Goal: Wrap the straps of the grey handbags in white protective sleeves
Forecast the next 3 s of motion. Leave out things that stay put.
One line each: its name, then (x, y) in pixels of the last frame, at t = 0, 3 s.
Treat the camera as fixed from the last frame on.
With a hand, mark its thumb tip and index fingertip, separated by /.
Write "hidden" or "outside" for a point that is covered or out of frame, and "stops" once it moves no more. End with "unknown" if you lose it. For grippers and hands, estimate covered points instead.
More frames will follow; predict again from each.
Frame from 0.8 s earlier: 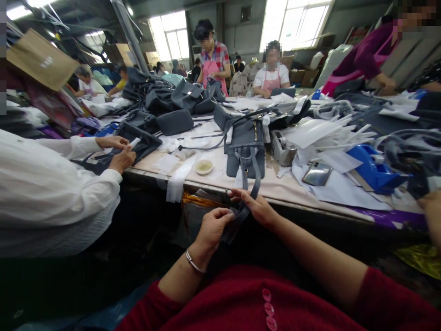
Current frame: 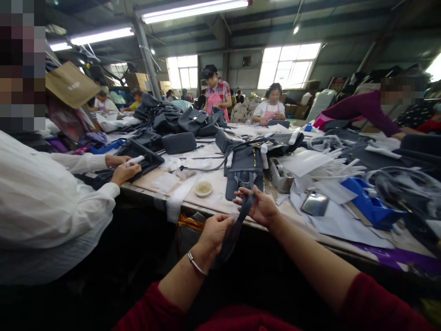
grey handbag with gold zipper: (245, 171) (248, 160)
white protective sleeve: (232, 237) (242, 189)
left hand: (237, 217)/(233, 220) (245, 172)/(241, 173)
right hand: (251, 189)/(238, 192) (246, 171)/(247, 173)

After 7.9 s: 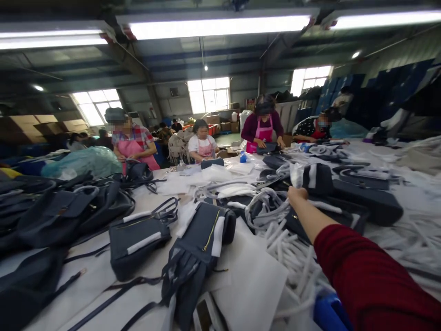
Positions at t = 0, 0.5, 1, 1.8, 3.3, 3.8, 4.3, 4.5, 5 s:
grey handbag with gold zipper: (203, 237) (203, 237) (203, 237) (201, 254) outside hidden outside outside outside

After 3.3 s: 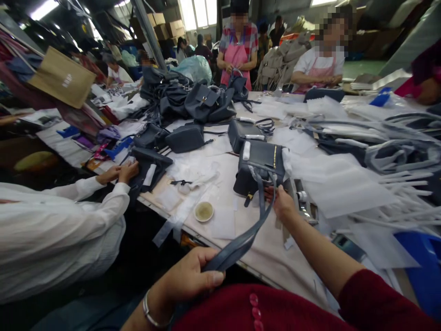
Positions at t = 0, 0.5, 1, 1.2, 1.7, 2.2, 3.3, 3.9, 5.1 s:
grey handbag with gold zipper: (260, 166) (257, 169) (254, 168) (255, 170) (255, 181) (245, 216) (234, 227) (232, 219) (247, 199)
left hand: (224, 282)/(221, 282) (217, 278)/(221, 271) (218, 243)/(226, 266) (228, 253)/(232, 272) (229, 266)/(234, 259) (210, 289)/(215, 285) outside outside (217, 299)/(218, 291)

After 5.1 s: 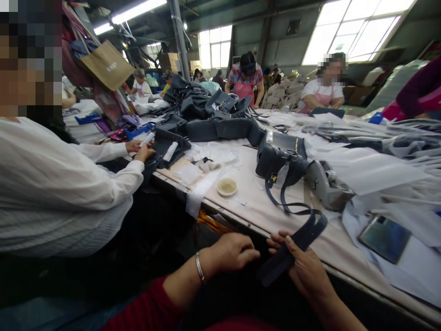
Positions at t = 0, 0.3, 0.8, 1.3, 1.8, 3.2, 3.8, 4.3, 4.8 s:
grey handbag with gold zipper: (281, 158) (281, 157) (281, 158) (278, 160) (283, 169) (286, 170) (289, 171) (289, 174) (291, 175)
white protective sleeve: hidden hidden (203, 185) (198, 214) (220, 225) (227, 226) (228, 233) stops
white protective sleeve: hidden hidden hidden hidden (214, 261) (223, 265) (222, 261) (221, 258) (221, 249)
left hand: (258, 250)/(253, 251) (240, 195)/(233, 187) (200, 191)/(197, 191) (199, 195)/(199, 199) (221, 226)/(222, 226) (237, 267)/(239, 261) unknown
right hand: (284, 235)/(280, 233) (278, 238)/(273, 234) (278, 241)/(272, 237) (272, 248)/(266, 243) (235, 259)/(230, 257) (253, 264)/(248, 264) (253, 266)/(249, 267) stops

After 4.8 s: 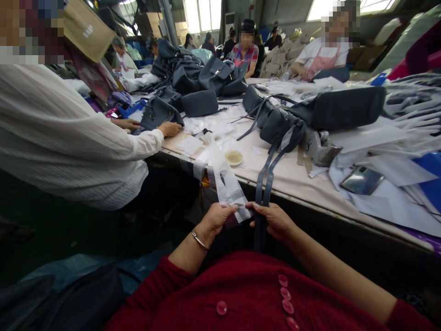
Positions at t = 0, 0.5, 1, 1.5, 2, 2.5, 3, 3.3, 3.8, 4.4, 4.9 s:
white protective sleeve: (231, 182) (213, 191) (211, 203) (209, 214) (244, 203) (252, 210) (241, 206) (245, 212) (254, 217) stops
white protective sleeve: (224, 196) (222, 217) hidden hidden hidden hidden (251, 201) (255, 207) (244, 199) hidden hidden
left hand: (241, 207)/(240, 205) (222, 214)/(223, 219) unknown
right hand: (252, 205)/(248, 206) (259, 202)/(257, 201) (261, 204)/(258, 204) (258, 203)/(253, 204) (256, 209)/(249, 209) (260, 203)/(256, 205) (277, 197)/(270, 199) (283, 191)/(275, 194) (264, 203)/(268, 208) (261, 204)/(264, 211) (261, 206)/(263, 211)

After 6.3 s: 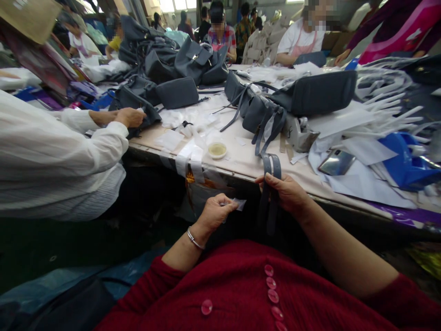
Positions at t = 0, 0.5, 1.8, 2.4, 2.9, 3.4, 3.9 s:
white protective sleeve: (238, 204) (238, 210) (240, 206) (245, 206) (256, 203) (267, 216) (261, 219)
white protective sleeve: hidden hidden hidden (227, 221) (234, 219) (236, 221) (238, 219)
left hand: (239, 204)/(234, 209) (238, 208)/(233, 213) (244, 195)/(242, 201) (242, 201)/(241, 192) (244, 214)/(244, 206) (242, 210)/(245, 213) (247, 216)/(241, 218)
right hand: (265, 174)/(258, 181) (272, 164)/(271, 168) (248, 191)/(247, 201) (267, 183)/(251, 193) (278, 169)/(261, 175) (272, 172)/(264, 177) (267, 173)/(262, 180)

